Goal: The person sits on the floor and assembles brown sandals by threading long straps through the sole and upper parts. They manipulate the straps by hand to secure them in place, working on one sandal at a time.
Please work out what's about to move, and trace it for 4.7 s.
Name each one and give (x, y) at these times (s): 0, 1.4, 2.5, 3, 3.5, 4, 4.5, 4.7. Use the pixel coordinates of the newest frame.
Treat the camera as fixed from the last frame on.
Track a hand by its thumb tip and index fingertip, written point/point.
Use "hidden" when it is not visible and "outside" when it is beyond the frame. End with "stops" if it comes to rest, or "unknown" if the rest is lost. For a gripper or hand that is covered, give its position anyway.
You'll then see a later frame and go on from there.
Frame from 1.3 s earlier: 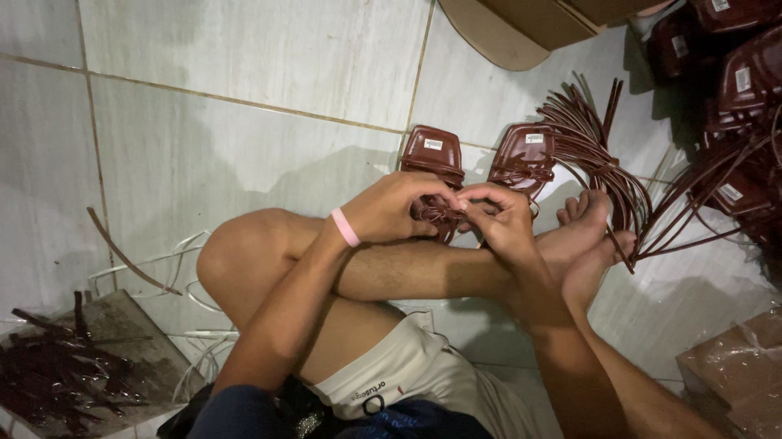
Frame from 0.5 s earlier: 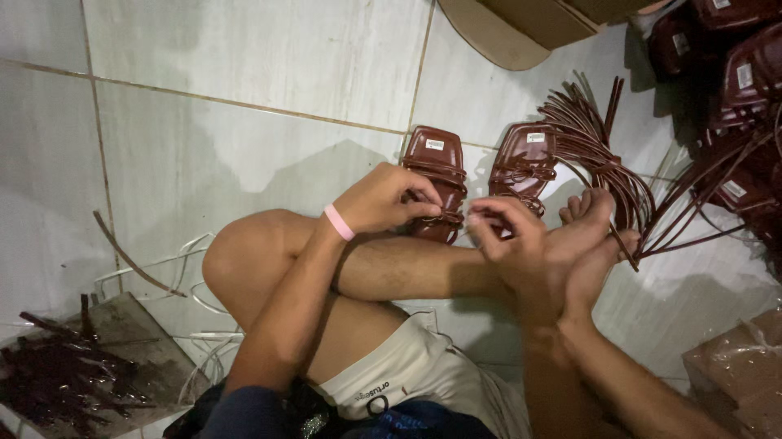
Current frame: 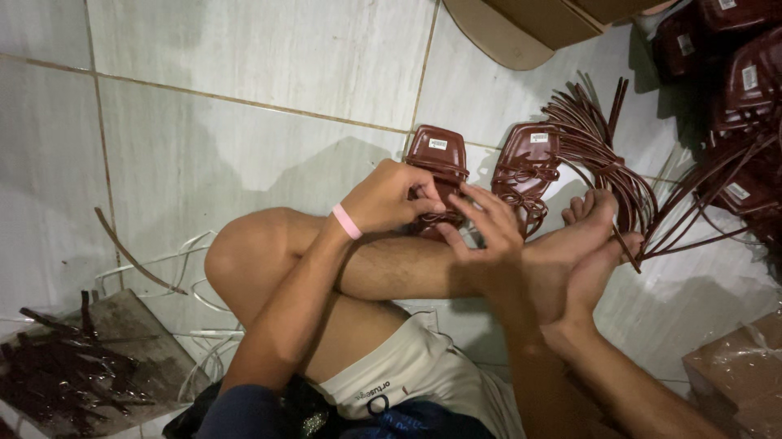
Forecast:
left hand: (438, 205)/(434, 204) (448, 205)/(449, 192) (432, 233)/(459, 197) (440, 233)/(448, 205) (442, 226)/(444, 211) (432, 230)/(431, 197) (422, 216)/(420, 209) (420, 216)/(416, 211)
right hand: (446, 226)/(456, 201) (462, 211)/(459, 197) (475, 218)/(473, 204) (461, 227)/(465, 215) (459, 218)/(460, 209) (468, 221)/(473, 195) (442, 217)/(443, 200) (441, 219)/(443, 202)

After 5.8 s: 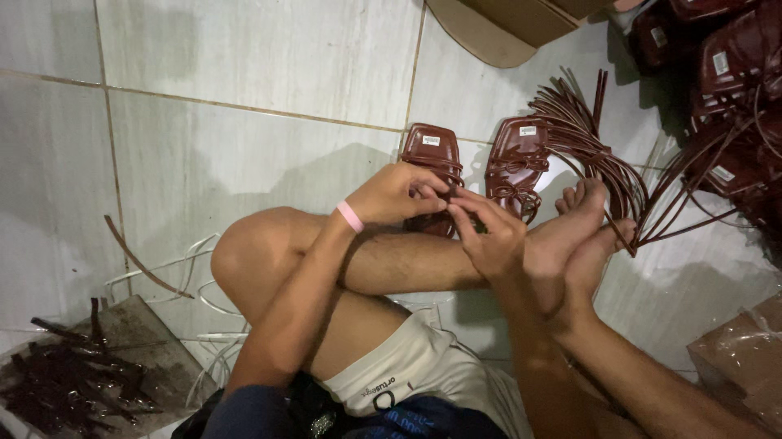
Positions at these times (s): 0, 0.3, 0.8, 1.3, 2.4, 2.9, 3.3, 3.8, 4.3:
thin brown strap: hidden hidden hidden hidden (615, 98) outside (572, 86) (540, 56) (471, 83)
left hand: (442, 202)/(450, 194) (444, 216)/(452, 210) (443, 201)/(452, 189) (415, 124)/(411, 119) (444, 92)/(425, 77) (446, 87)/(433, 72) (461, 162)/(471, 147) (463, 123)/(470, 113) (450, 121)/(442, 89)
right hand: (453, 207)/(456, 196) (455, 216)/(456, 198) (460, 211)/(461, 201) (609, 182)/(632, 164) (620, 94)/(630, 88) outside (606, 76)/(616, 70) (513, 117)/(524, 93) (452, 137)/(456, 121)

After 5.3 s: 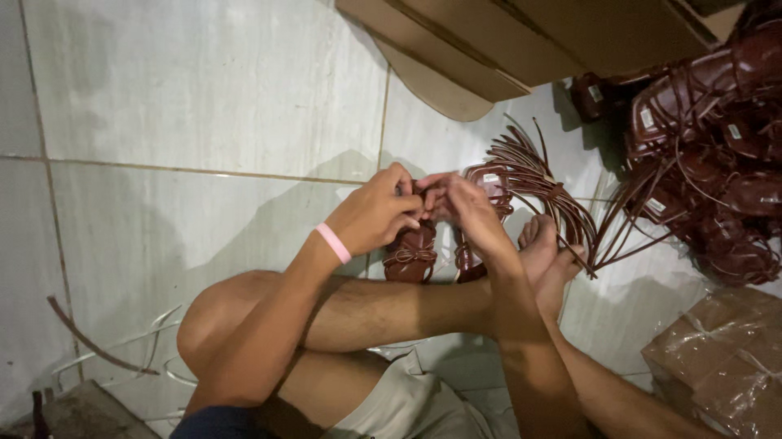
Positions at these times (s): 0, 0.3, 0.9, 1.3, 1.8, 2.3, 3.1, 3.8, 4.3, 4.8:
thin brown strap: (422, 189) (436, 254) (435, 235) (450, 223) (414, 225) (410, 222) (408, 215) (433, 242) (441, 246) (422, 224)
left hand: (412, 224)/(414, 214) (407, 224)/(412, 217) (414, 213)/(404, 209) (417, 210)/(403, 205) (416, 211)/(404, 208) (409, 209)/(404, 207) (412, 208)/(410, 208) (405, 205)/(406, 204) stops
right hand: (444, 177)/(420, 189) (434, 221)/(423, 208) (453, 286)/(443, 272) (453, 284)/(456, 275) (389, 249)/(390, 239) (391, 233)/(394, 239) (419, 220)/(425, 207) (466, 277)/(470, 276) (465, 299)/(477, 276) (446, 234)/(457, 213)

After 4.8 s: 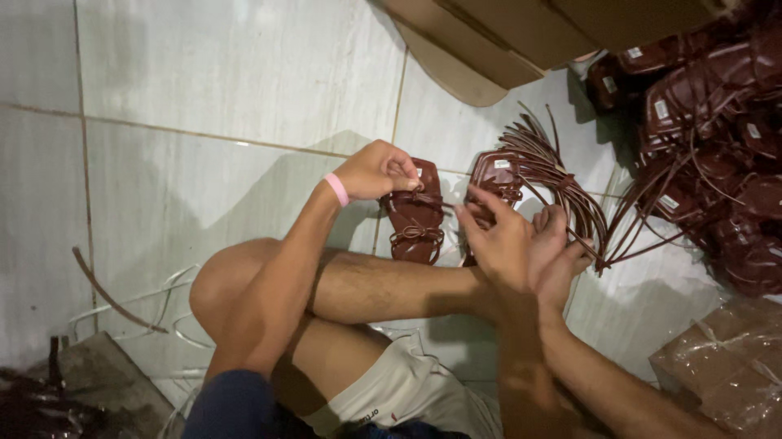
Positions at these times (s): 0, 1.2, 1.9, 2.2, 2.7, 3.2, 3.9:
thin brown strap: (434, 204) (432, 212) (442, 209) (443, 217) (440, 222) (452, 211) (433, 199)
left hand: (415, 186)/(414, 185) (416, 212)/(422, 180) (422, 207)/(426, 183) stops
right hand: (457, 214)/(469, 195) (445, 226)/(445, 222) (463, 220)/(452, 206) (456, 221)/(444, 212) (451, 231)/(439, 220) (546, 225)/(510, 199) (446, 206)/(446, 200)

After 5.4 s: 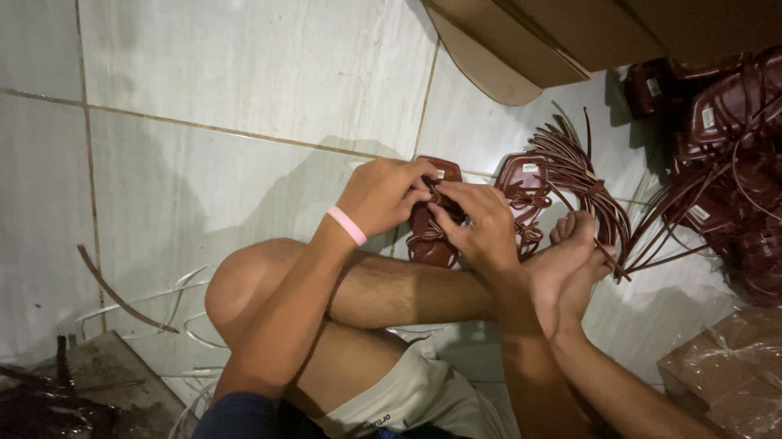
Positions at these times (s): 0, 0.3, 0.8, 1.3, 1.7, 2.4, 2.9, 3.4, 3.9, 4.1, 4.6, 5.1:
left hand: (425, 192)/(431, 178) (405, 187)/(404, 181) (381, 207)/(406, 192) (390, 210)/(433, 205) (432, 224)/(452, 215) (426, 215)/(434, 209) (421, 203)/(422, 198) (428, 201)/(430, 189) (420, 202)/(430, 188) (425, 203)/(433, 186) (431, 211)/(458, 182) (415, 208)/(463, 203)
right hand: (436, 208)/(441, 185) (435, 206)/(446, 187) (440, 217)/(451, 179) (439, 206)/(441, 185) (447, 202)/(443, 182) (438, 208)/(441, 187) (437, 207)/(444, 189) (434, 209)/(439, 188) (458, 210)/(454, 192) (451, 207)/(450, 191) (449, 206)/(451, 193) (455, 202)/(451, 181)

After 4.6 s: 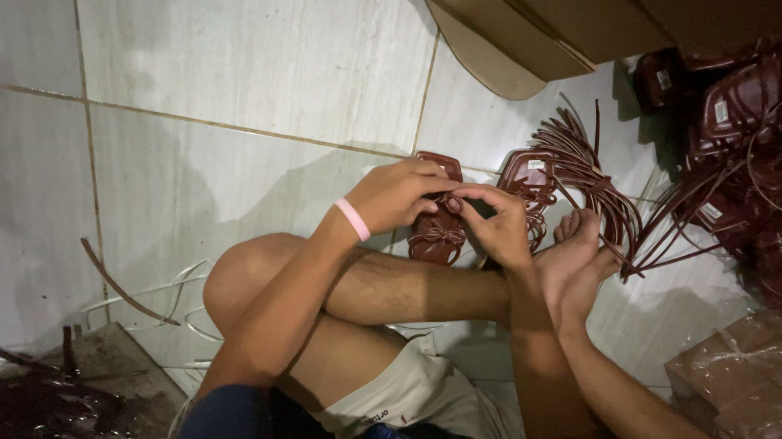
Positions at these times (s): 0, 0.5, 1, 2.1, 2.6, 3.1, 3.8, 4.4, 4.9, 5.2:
left hand: (434, 209)/(461, 180) (419, 206)/(467, 201) (426, 197)/(463, 196) (433, 184)/(434, 184) (431, 183)/(434, 186) (449, 213)/(452, 182) (446, 192)/(444, 189) (439, 189)/(438, 182) (437, 180)/(433, 182) (436, 182)/(433, 181)
right hand: (454, 204)/(456, 192) (460, 201)/(456, 179) (461, 204)/(457, 190) (439, 195)/(443, 181) (445, 200)/(449, 191) (462, 209)/(461, 195) (466, 209)/(459, 203) (441, 204)/(449, 183) (442, 195)/(447, 187) (442, 196)/(450, 193)

